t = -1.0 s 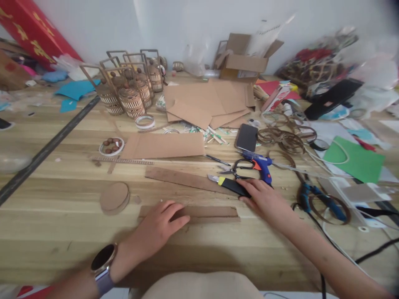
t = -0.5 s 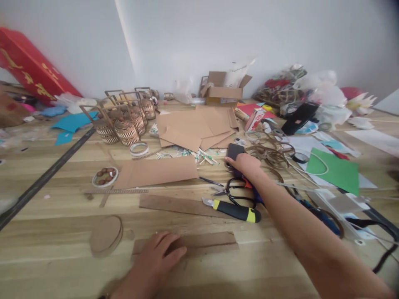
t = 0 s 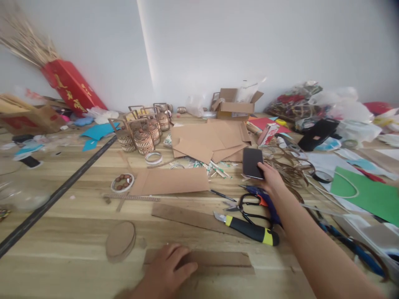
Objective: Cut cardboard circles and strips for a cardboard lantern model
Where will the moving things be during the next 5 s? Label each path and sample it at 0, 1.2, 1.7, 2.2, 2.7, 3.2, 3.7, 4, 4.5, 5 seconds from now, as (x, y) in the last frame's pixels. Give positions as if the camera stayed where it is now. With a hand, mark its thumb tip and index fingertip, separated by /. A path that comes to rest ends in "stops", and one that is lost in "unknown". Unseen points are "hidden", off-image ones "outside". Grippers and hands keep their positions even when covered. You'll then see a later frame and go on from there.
smartphone: (252, 163) (239, 156) (235, 161) stops
yellow and black utility knife: (247, 229) (247, 229) (247, 229) (243, 226) (253, 233) (262, 260) (265, 260) (268, 267) (265, 271) (264, 269)
wide cardboard strip: (199, 260) (199, 260) (199, 260) (199, 260) (199, 260) (199, 260) (197, 256) (198, 259) (197, 253) (196, 251)
right hand: (257, 157)/(253, 158) (237, 148)/(231, 150) (241, 148)/(240, 148) (251, 228)/(245, 219) (259, 242)/(243, 227) (264, 260)/(257, 268) (271, 282)/(262, 259) (281, 282)/(262, 257) (283, 280)/(259, 255) (283, 283)/(258, 256)

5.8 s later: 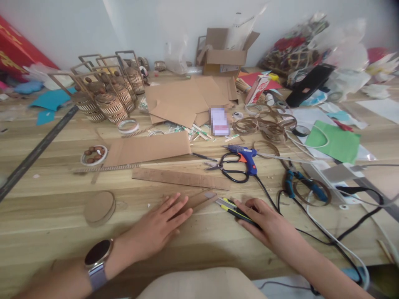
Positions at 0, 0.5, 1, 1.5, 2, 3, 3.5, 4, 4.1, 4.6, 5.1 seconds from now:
yellow and black utility knife: (238, 212) (237, 214) (232, 214) (227, 204) (221, 203) (218, 199) (214, 206) (212, 208) (212, 211) (210, 213) (210, 221)
wide cardboard strip: (171, 215) (166, 216) (162, 222) (163, 219) (161, 221) (160, 219) (161, 220) (161, 217) (161, 218) (154, 221) (154, 225)
left hand: (174, 225)/(192, 211) (173, 231)/(190, 214) (173, 238)/(187, 217) (177, 234)/(187, 212) (179, 230)/(188, 208) (180, 212)/(190, 197) (182, 216)/(192, 192) (180, 219)/(197, 189) (181, 218)/(197, 190) (178, 228)/(197, 194) (177, 228)/(196, 192)
right hand: (240, 218)/(230, 201) (240, 222)/(231, 204) (233, 218)/(226, 202) (228, 209)/(221, 194) (222, 208)/(215, 195) (221, 202)/(213, 189) (218, 211)/(210, 197) (217, 214)/(210, 202) (218, 217)/(210, 203) (215, 221)/(209, 205) (215, 229)/(208, 211)

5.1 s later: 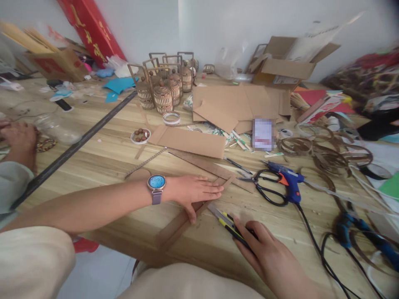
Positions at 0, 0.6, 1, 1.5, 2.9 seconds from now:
yellow and black utility knife: (234, 230) (231, 233) (226, 242) (220, 248) (201, 257)
left hand: (197, 223)/(222, 197) (189, 226)/(218, 202) (186, 226)/(219, 203) (193, 226)/(218, 200) (198, 221)/(218, 201)
right hand: (240, 240)/(233, 220) (234, 241)/(228, 219) (233, 251)/(224, 228) (229, 258)/(219, 234) (208, 263)/(197, 245)

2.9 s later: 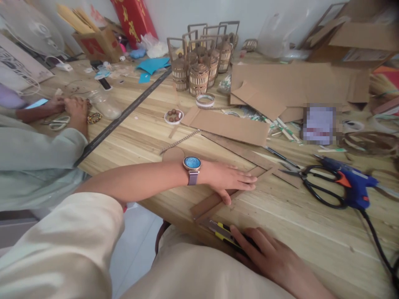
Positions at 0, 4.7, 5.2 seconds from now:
yellow and black utility knife: (234, 239) (350, 231) (350, 231)
wide cardboard strip: (228, 192) (217, 172) (217, 172)

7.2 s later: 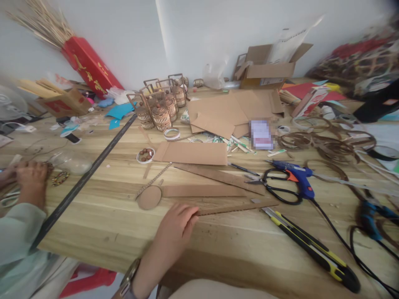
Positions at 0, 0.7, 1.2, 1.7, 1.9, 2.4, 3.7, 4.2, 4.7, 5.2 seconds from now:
thin cardboard strip: (229, 209) (193, 174) (196, 170) (196, 173) (197, 172) (196, 179) (203, 177) (221, 180) (223, 181) (224, 182)
left hand: (193, 215)/(200, 212) (205, 179)/(203, 180) (218, 188)/(216, 190) (222, 191)/(216, 193) (222, 192)/(216, 195) (221, 192)/(223, 201) (224, 195)/(220, 211) (227, 208)/(225, 214) (222, 211)/(228, 217) (225, 214)/(227, 214)

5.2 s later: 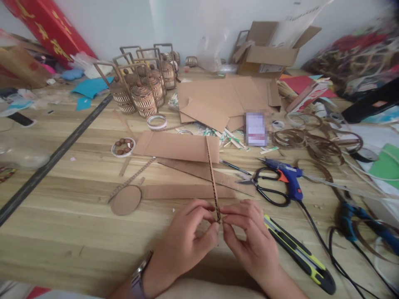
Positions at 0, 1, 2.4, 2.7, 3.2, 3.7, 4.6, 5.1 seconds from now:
left hand: (214, 223)/(216, 224) (208, 215)/(208, 193) (208, 214)/(204, 187) (205, 213)/(200, 185) (207, 214)/(203, 188) (208, 212)/(203, 189) stops
right hand: (228, 218)/(223, 224) (216, 216)/(212, 221) (219, 216)/(213, 222) (216, 218)/(209, 223) (221, 217)/(214, 224) (219, 218)/(212, 222) (219, 220)/(211, 225) (222, 220)/(215, 224)

